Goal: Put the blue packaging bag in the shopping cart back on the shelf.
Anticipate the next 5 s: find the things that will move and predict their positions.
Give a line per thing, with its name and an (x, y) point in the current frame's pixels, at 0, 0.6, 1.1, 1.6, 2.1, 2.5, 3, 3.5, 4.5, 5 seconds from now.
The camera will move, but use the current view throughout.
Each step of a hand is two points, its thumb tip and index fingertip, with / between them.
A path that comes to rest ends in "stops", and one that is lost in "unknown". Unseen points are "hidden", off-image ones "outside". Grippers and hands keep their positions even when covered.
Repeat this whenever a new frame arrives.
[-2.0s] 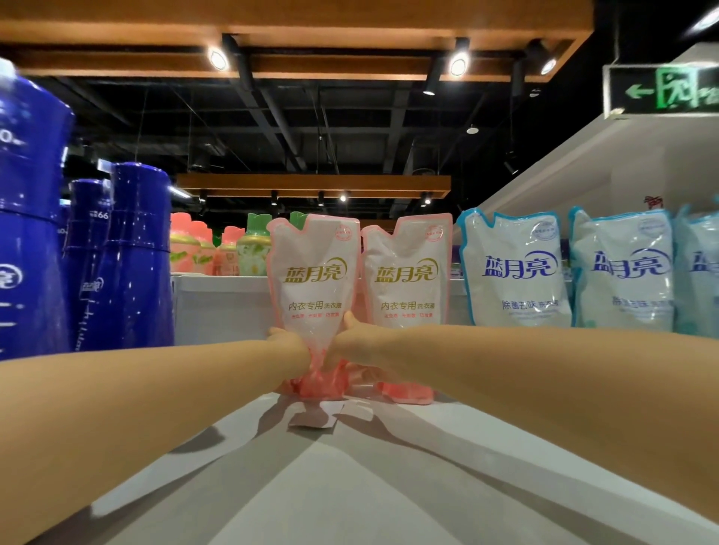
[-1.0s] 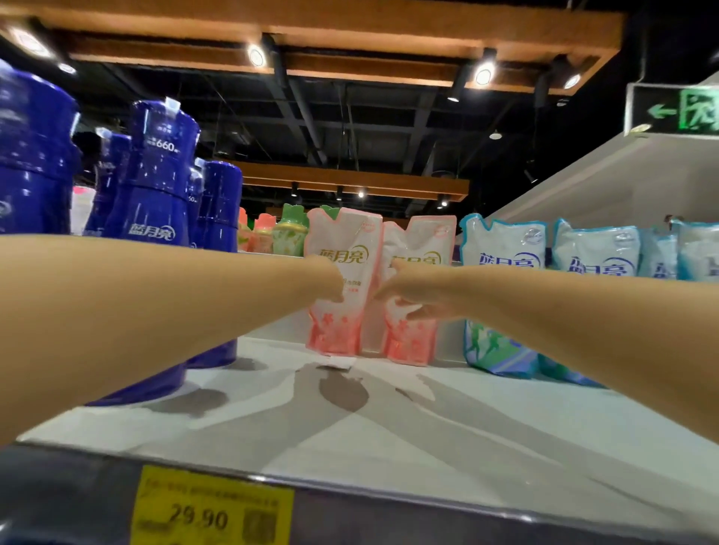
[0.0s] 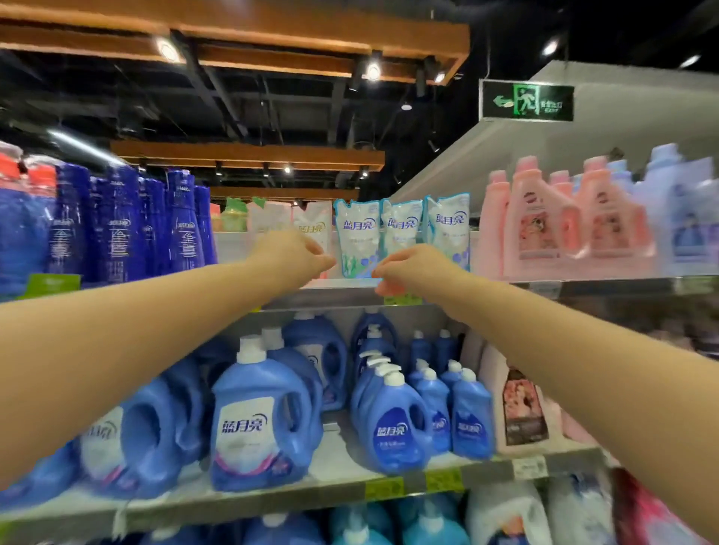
blue and white detergent pouch: hidden hidden hidden hidden hidden hidden hidden (652, 271) (418, 228) (406, 242)
left hand: (336, 249)/(325, 263) outside unknown
right hand: (377, 272)/(372, 279) outside unknown

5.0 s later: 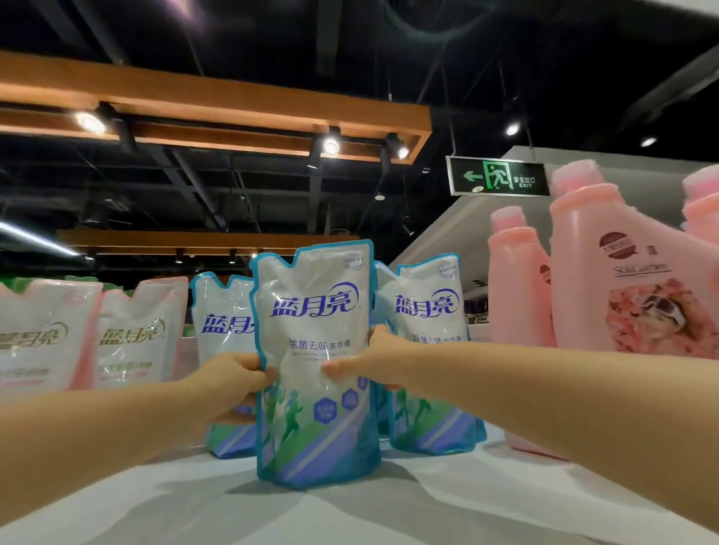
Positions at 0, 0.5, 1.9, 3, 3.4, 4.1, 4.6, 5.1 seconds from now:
blue and white detergent pouch: (316, 362) (310, 363) (328, 356) (331, 349) stops
left hand: (274, 380)/(284, 375) (310, 427)/(282, 368) (308, 408)/(306, 406) (282, 356)/(273, 371) unknown
right hand: (306, 368)/(359, 343) (315, 406)/(351, 338) (349, 418)/(364, 346) (413, 420)/(390, 383) unknown

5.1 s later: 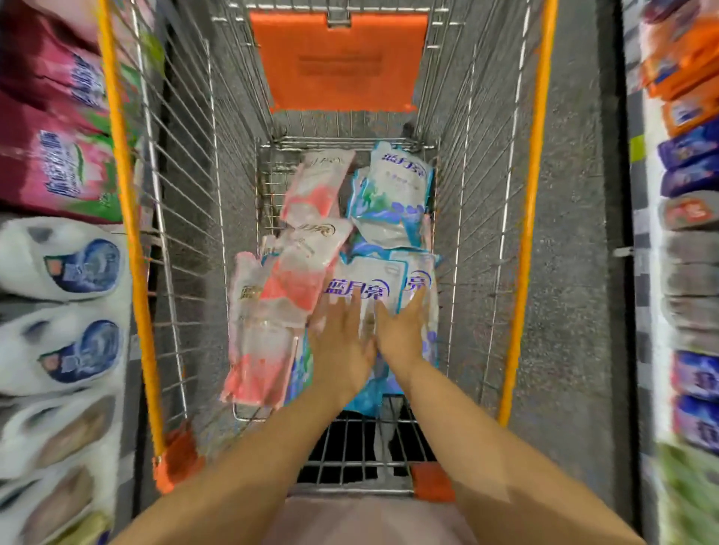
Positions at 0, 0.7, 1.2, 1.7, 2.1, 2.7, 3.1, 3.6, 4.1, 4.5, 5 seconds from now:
blue and white detergent pouch: (357, 328) (362, 333) (443, 365) hidden hidden hidden hidden hidden hidden hidden hidden
left hand: (372, 329)/(350, 292) (363, 322)/(343, 297) (389, 314)/(362, 292) unknown
right hand: (368, 297)/(421, 281) (356, 319)/(356, 318) (425, 323)/(426, 286) unknown

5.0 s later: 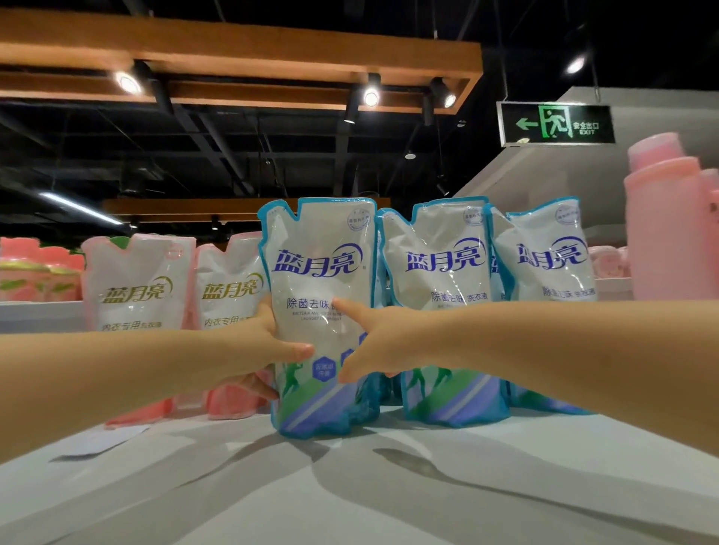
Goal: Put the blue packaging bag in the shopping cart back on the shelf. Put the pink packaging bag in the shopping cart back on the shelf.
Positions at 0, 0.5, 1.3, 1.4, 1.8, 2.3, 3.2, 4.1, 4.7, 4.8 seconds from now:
blue and white detergent pouch: (321, 317) (335, 315) (338, 309) (338, 310) (331, 297) stops
left hand: (311, 354)/(282, 299) (328, 352)/(302, 306) (332, 379)/(297, 303) (334, 377)/(297, 298) (356, 379)/(315, 262) unknown
right hand: (337, 368)/(326, 294) (357, 373)/(342, 297) (371, 426)/(352, 332) (376, 415)/(354, 324) (376, 380)/(363, 256) unknown

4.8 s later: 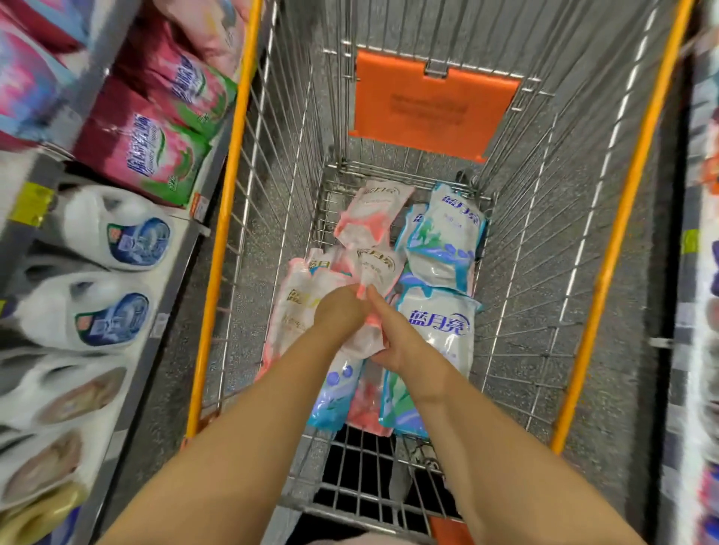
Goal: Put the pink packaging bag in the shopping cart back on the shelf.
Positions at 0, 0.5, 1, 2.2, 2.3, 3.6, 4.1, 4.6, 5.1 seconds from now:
pink and white detergent pouch: (373, 292) (406, 355) hidden hidden hidden hidden hidden hidden hidden
left hand: (372, 295)/(366, 299) (397, 383)/(374, 319) unknown
right hand: (363, 289)/(343, 300) (380, 331)/(349, 325) unknown

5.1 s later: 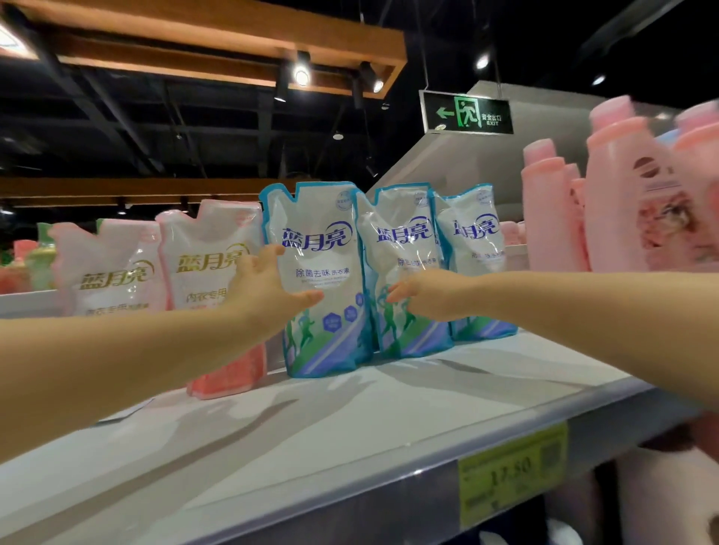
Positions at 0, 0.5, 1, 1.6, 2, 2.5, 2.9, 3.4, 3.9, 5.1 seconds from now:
left hand: (322, 288)/(282, 241) (343, 307)/(309, 269) (345, 296)/(327, 278) (448, 294)/(439, 332) unknown
right hand: (413, 297)/(384, 298) (406, 326)/(370, 302) (409, 309)/(372, 284) (510, 256)/(467, 266) unknown

